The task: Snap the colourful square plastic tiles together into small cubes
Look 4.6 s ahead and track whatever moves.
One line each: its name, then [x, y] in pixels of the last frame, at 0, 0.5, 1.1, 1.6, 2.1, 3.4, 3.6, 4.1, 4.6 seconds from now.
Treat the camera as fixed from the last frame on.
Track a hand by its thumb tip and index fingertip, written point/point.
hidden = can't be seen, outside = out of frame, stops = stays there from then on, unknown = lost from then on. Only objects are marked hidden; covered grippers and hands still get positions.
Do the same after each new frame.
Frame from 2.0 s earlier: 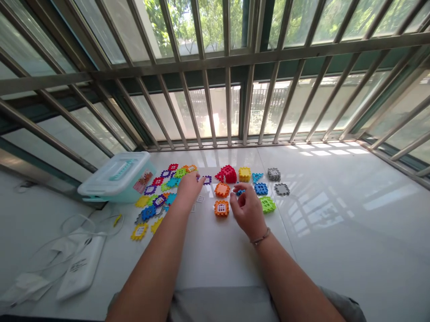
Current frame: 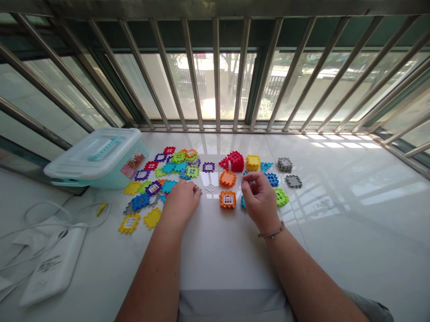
grey square frame tile: [198, 190] [195, 190] [192, 190] [202, 188] [210, 187] hidden hidden [201, 190] [203, 189]
white window insert: hidden hidden [194, 207] [210, 189] hidden hidden hidden hidden hidden
left hand: [198, 192]/[196, 194] [195, 194]/[194, 191] [194, 212]/[192, 206] [211, 191]/[212, 192] [211, 190]/[212, 182] [201, 191]/[199, 185] [201, 191]/[198, 186] [208, 194]/[202, 192] [210, 188]/[205, 195]
right hand: [243, 183]/[244, 183] [242, 184]/[242, 183] [242, 183]/[242, 183] [241, 184]/[241, 183] [239, 185]/[238, 183] [234, 189]/[233, 188] [233, 190]/[232, 189] [231, 192]/[230, 191] [229, 194]/[227, 193]

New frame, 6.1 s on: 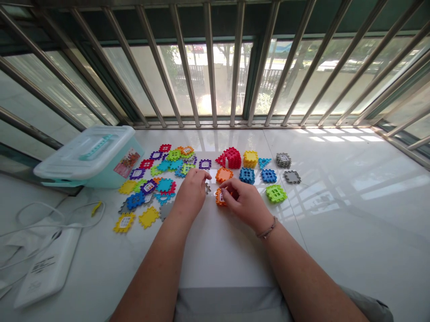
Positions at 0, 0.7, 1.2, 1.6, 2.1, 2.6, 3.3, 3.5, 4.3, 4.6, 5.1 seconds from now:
grey square frame tile: [207, 189] [215, 187] [208, 183] [206, 190] [203, 196] [210, 195] [212, 195] [212, 196] [210, 200] [209, 201] [205, 190]
left hand: [202, 178]/[210, 180] [219, 178]/[215, 176] [206, 177]/[205, 170] [202, 184]/[208, 180] [200, 188]/[205, 186] [202, 187]/[207, 185] [213, 192]/[211, 190] [215, 188]/[213, 193] [210, 200]/[207, 190] [210, 210]/[209, 197] [203, 190]/[209, 183]
right hand: [224, 193]/[221, 191] [221, 188]/[223, 187] [228, 182]/[228, 185] [225, 186]/[225, 188] [222, 190]/[222, 191] [219, 196]/[218, 196] stops

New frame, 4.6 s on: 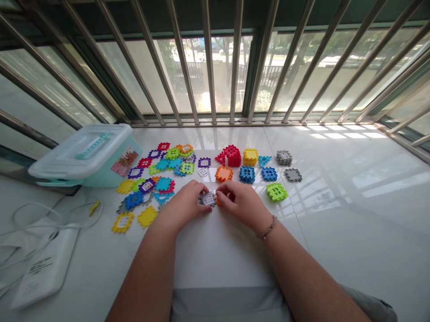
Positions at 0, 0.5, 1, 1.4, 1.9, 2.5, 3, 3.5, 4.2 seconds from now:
grey square frame tile: [208, 199] [204, 188] [204, 182] [212, 186] stops
white window insert: [208, 199] [205, 188] [208, 187] [212, 186] hidden hidden hidden hidden hidden
left hand: [209, 209]/[209, 196] [202, 189]/[208, 182] [202, 182]/[206, 180] [211, 181]/[212, 175] [218, 185]/[214, 175] [219, 186]/[210, 185] [217, 186]/[209, 186] [220, 185]/[213, 181] [220, 186]/[211, 181]
right hand: [219, 196]/[218, 197] [219, 195]/[218, 197] [219, 196]/[218, 197] [220, 190]/[221, 186] [219, 190]/[226, 196] [218, 191]/[222, 192] [219, 191]/[223, 193] stops

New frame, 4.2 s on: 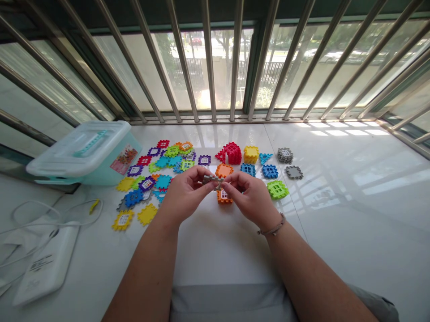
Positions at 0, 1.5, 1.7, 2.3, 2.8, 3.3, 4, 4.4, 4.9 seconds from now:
grey square frame tile: [214, 181] [223, 187] [223, 188] [227, 184] [222, 179] [222, 177] [231, 178] [229, 188] [228, 180]
left hand: [221, 183]/[212, 179] [233, 206]/[229, 175] [234, 207]/[230, 176] [228, 191]/[232, 172] [223, 180]/[223, 179] [225, 179]/[223, 179] [226, 181]/[221, 183] [230, 184]/[224, 188] [228, 182]/[220, 185]
right hand: [220, 185]/[225, 187] [221, 187]/[219, 196] [221, 188]/[220, 196] [226, 186]/[225, 193] [223, 181]/[224, 191] [220, 181]/[225, 192] [223, 181]/[227, 185] [226, 178]/[229, 185] [225, 179]/[228, 189]

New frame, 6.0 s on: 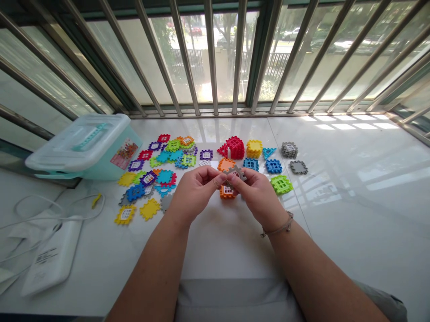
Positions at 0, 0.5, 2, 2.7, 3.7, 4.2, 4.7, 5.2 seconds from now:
white window insert: hidden [215, 184] hidden hidden hidden hidden [226, 171] hidden
left hand: [231, 176]/[225, 180] [217, 176]/[219, 174] [225, 168]/[230, 177] [224, 173]/[228, 169] [225, 174]/[226, 176] [225, 175]/[220, 176] [234, 176]/[222, 166] [226, 172]/[225, 175]
right hand: [226, 175]/[227, 182] [230, 172]/[231, 174] [229, 176]/[227, 173] [225, 181]/[222, 175] [223, 182]/[225, 185] [222, 179]/[229, 175] [233, 169]/[232, 174] [234, 171]/[232, 177]

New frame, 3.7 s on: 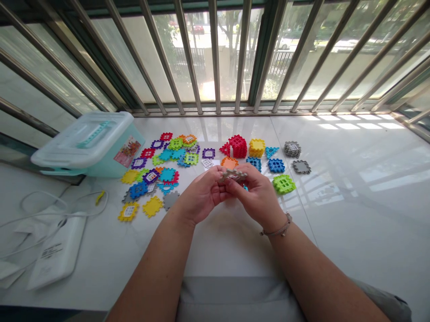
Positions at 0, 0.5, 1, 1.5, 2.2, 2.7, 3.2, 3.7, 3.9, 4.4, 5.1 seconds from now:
grey square frame tile: [234, 175] [233, 170] [230, 169] [231, 173] [230, 167] [220, 174] [221, 176] [228, 166] [230, 166] [227, 175] [228, 170]
left hand: [228, 172]/[229, 174] [229, 173]/[223, 174] [238, 175]/[225, 164] [230, 170]/[228, 174] [230, 167]/[223, 167] [227, 174]/[215, 176] [234, 172]/[220, 171] [237, 177]/[221, 164] [238, 176]/[227, 167] [227, 165]/[225, 172] [232, 175]/[232, 164]
right hand: [227, 180]/[228, 183] [225, 177]/[232, 173] [237, 167]/[236, 173] [238, 169]/[235, 175] [233, 172]/[235, 174] [225, 181]/[231, 178] [229, 175]/[233, 177] [236, 166]/[241, 174] [234, 168]/[240, 176] [226, 178]/[229, 181] [230, 174]/[229, 178]

